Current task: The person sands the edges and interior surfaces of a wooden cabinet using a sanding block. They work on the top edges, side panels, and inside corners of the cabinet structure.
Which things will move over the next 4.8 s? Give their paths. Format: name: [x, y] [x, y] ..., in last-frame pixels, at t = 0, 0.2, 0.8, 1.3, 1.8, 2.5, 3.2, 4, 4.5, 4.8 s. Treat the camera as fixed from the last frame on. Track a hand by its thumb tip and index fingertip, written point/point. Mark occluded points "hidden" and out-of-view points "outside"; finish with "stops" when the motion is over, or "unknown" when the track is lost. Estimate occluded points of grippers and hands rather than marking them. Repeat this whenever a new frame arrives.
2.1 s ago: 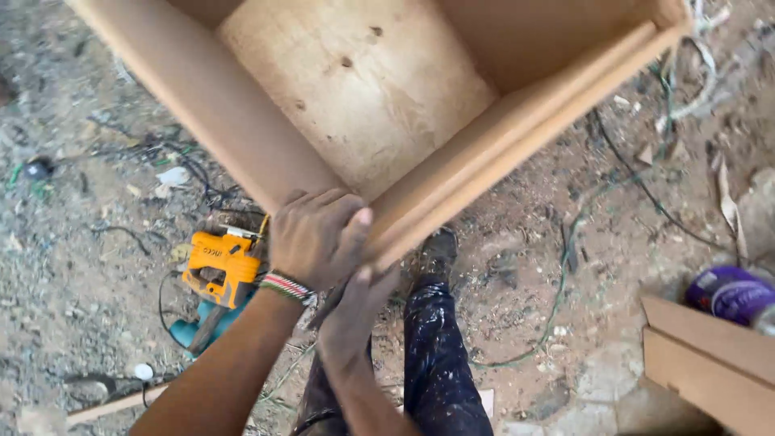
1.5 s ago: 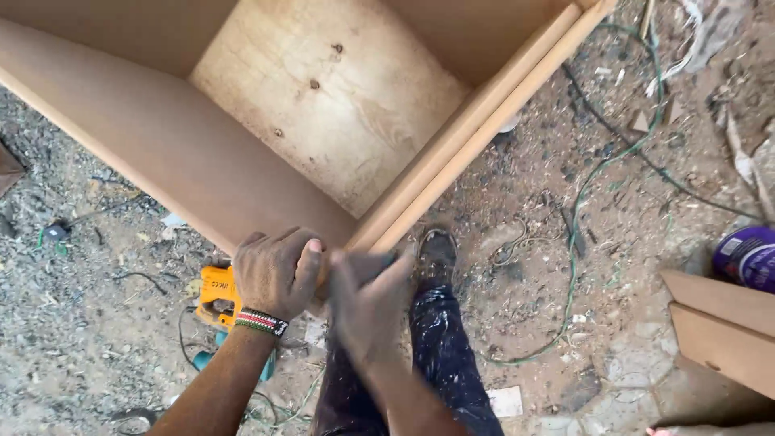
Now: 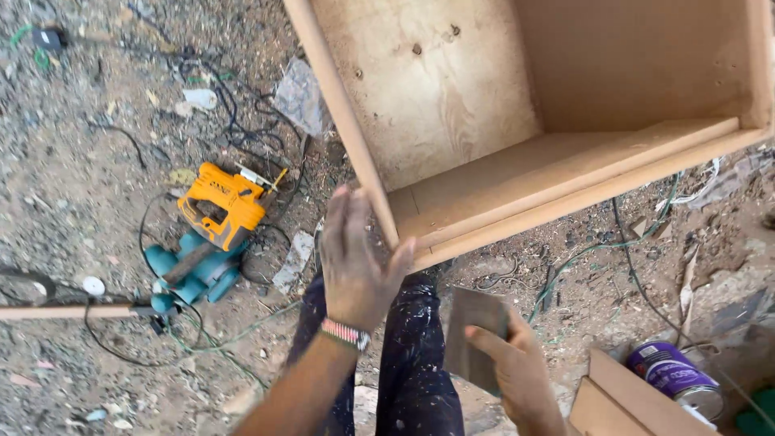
brown and teal sanding block: [476, 339] [473, 349] [403, 292] [398, 289] [400, 290] [436, 345] [330, 91] [340, 150] [373, 209] [327, 86]
left hand: [409, 234]/[368, 196] [399, 276]/[389, 242] [375, 263]/[393, 252] [369, 235]/[401, 245] [354, 233]/[402, 230] [395, 196]/[376, 210] [256, 149]/[344, 123] [276, 135]/[339, 123] [331, 233]/[369, 198] [398, 229]/[385, 199]
right hand: [466, 326]/[470, 307] [468, 340]/[472, 314] [382, 304]/[417, 265] [382, 285]/[368, 277] [411, 273]/[403, 309] [443, 346]/[447, 328] [319, 110]/[333, 127] [286, 137]/[350, 103] [333, 207]/[368, 167] [305, 106]/[324, 95]

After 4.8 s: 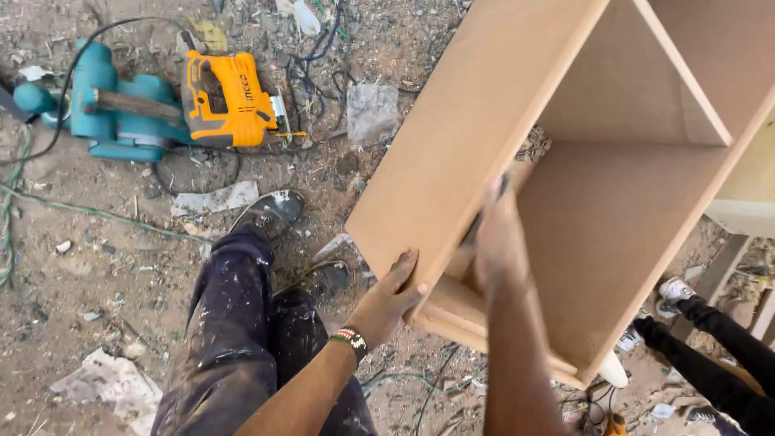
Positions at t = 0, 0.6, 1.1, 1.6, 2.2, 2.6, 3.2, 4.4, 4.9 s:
brown and teal sanding block: [499, 191] [443, 269] [430, 264] [522, 115] [502, 129] [524, 97] [469, 296] [540, 72] [552, 61]
left hand: [426, 291]/[415, 258] [485, 149]/[488, 156] [476, 99]/[487, 145] [473, 63]/[479, 117] [529, 35]/[505, 84] [487, 106]/[474, 141] [427, 317]/[405, 277] [536, 81]/[522, 66] [553, 52]/[532, 36]
right hand: [489, 191]/[475, 183] [444, 246]/[451, 241] [429, 247]/[437, 230] [514, 113]/[526, 91] [506, 105]/[503, 117] [528, 94]/[521, 99] [483, 274]/[478, 255] [525, 186]/[472, 157] [529, 164]/[485, 133]

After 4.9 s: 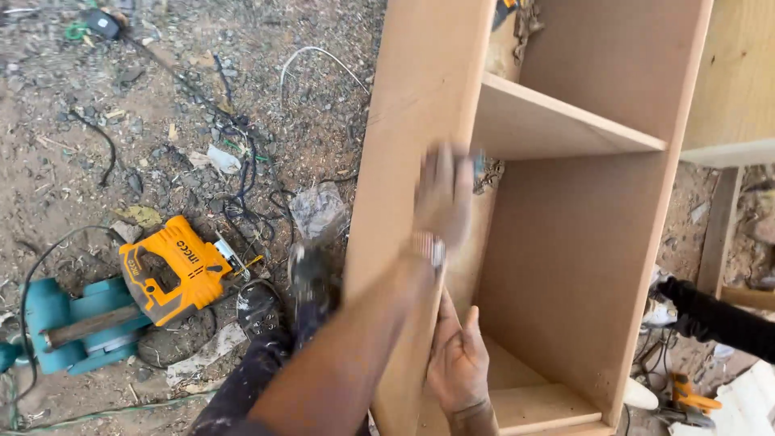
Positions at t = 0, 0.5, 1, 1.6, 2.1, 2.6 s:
brown and teal sanding block: [470, 165] [492, 58] [508, 181] [450, 153] [450, 126] [451, 98]
left hand: [465, 164]/[443, 140] [494, 53]/[496, 53] [498, 156]/[489, 151] [445, 83]/[448, 127] [471, 72]/[452, 90] [485, 6]/outside
right hand: [477, 307]/[426, 276] [483, 272]/[434, 249] [504, 188]/[495, 174] [453, 168]/[450, 140] [450, 214]/[439, 193] [440, 128]/[473, 97]

